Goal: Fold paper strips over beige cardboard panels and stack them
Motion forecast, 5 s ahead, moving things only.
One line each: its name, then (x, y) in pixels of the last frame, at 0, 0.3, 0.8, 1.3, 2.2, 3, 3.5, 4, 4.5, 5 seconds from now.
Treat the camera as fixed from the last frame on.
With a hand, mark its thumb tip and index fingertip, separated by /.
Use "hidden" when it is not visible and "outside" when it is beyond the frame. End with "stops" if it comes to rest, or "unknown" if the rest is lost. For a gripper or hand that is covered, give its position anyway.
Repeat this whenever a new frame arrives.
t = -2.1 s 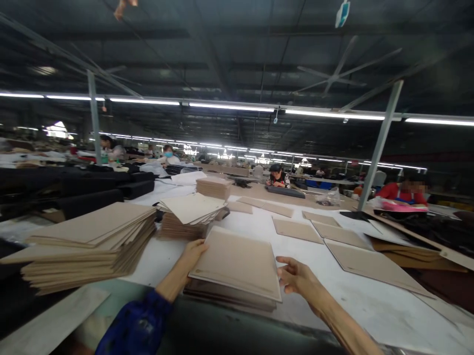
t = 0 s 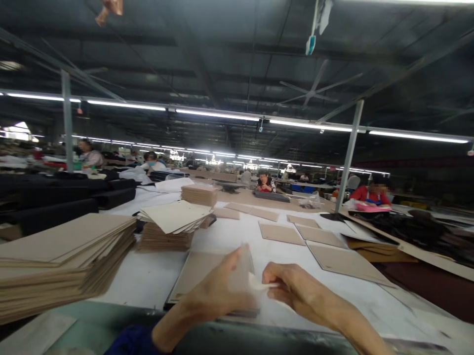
cream paper strip: (259, 285) (239, 278) (219, 278) (215, 288) (215, 292) stops
right hand: (274, 291)/(274, 290) (274, 287)/(269, 282) (250, 270)/(254, 277) (245, 274)/(248, 280) (245, 280)/(249, 282) (246, 281)/(251, 282) (248, 285)/(252, 283) (248, 288)/(254, 286) stops

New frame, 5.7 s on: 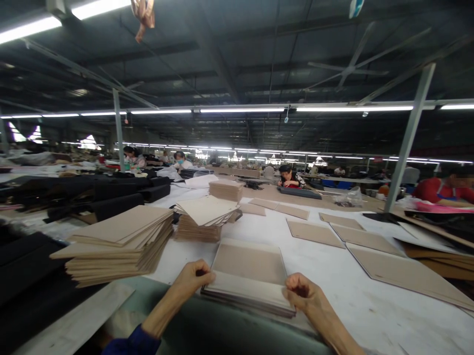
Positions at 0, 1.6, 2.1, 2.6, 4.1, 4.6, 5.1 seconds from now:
beige cardboard panel: (404, 274) hidden hidden (317, 226) (250, 267) stops
cream paper strip: hidden hidden hidden hidden hidden outside (381, 282)

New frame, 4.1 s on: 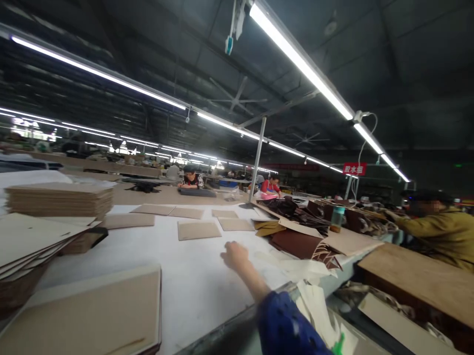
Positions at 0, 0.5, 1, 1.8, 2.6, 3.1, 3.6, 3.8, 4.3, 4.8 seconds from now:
cream paper strip: hidden (280, 260) (225, 270) (78, 331) outside outside outside outside outside outside
right hand: (220, 257)/(223, 251) (289, 260)/(294, 261) (203, 264)/(215, 265) (143, 294)/(153, 295) (134, 319)/(152, 328) (132, 321)/(152, 331) (134, 322)/(153, 330) (133, 322)/(149, 332) (135, 325)/(152, 329) (136, 329)/(151, 335)

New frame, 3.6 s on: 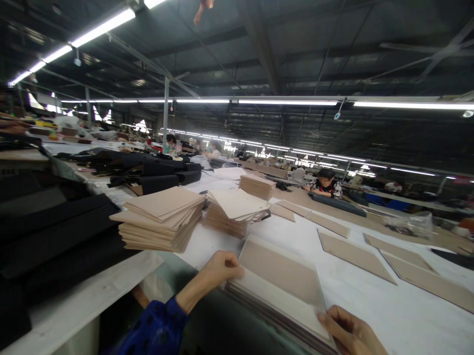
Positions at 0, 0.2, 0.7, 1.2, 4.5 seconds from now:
beige cardboard panel: (355, 255) (355, 255) (355, 255) (355, 255) (356, 245)
cream paper strip: (277, 298) (276, 298) (277, 298) (277, 300) (269, 288)
left hand: (245, 272)/(237, 270) (246, 273)/(238, 273) (247, 272)/(237, 273) (248, 272)/(237, 272) (239, 249)/(242, 254)
right hand: (317, 306)/(334, 332) (319, 307)/(333, 331) (322, 311)/(336, 331) (321, 315)/(333, 335) (381, 255)/(374, 253)

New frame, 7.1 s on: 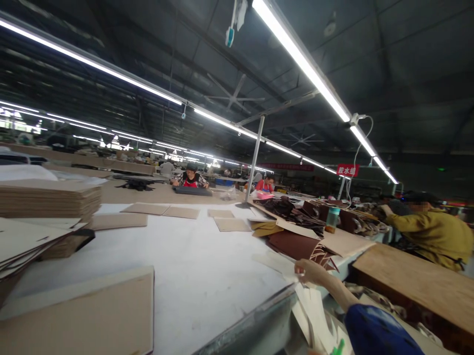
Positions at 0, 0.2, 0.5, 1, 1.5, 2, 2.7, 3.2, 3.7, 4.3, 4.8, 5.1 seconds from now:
cream paper strip: (281, 265) (281, 265) (285, 258) (147, 352) (140, 318) (121, 326) (87, 340) outside outside outside outside outside
cream paper strip: hidden hidden hidden hidden outside (274, 285) hidden hidden hidden hidden hidden hidden
right hand: (305, 279)/(297, 275) (305, 278)/(298, 272) (289, 259)/(290, 258) outside (205, 311)/(208, 324) (258, 217)/(256, 226) (218, 223)/(215, 220) (128, 313)/(138, 311) outside (115, 321)/(133, 322) unknown

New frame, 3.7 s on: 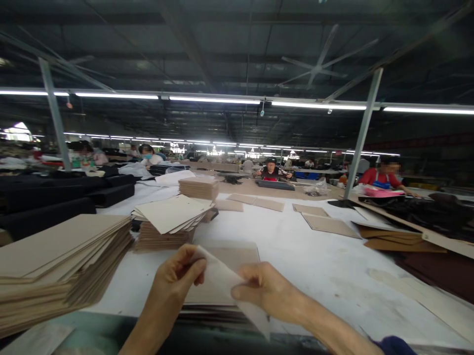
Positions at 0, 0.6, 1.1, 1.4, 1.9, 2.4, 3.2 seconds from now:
cream paper strip: (231, 285) (222, 277) (222, 288) (223, 292) (222, 294) stops
left hand: (209, 260)/(206, 263) (185, 268)/(180, 273) (182, 277)/(177, 284) (182, 283)/(176, 287) (181, 285)/(175, 288) (181, 285)/(174, 289) (183, 283)/(173, 292)
right hand: (234, 294)/(236, 294) (251, 272)/(258, 279) unknown

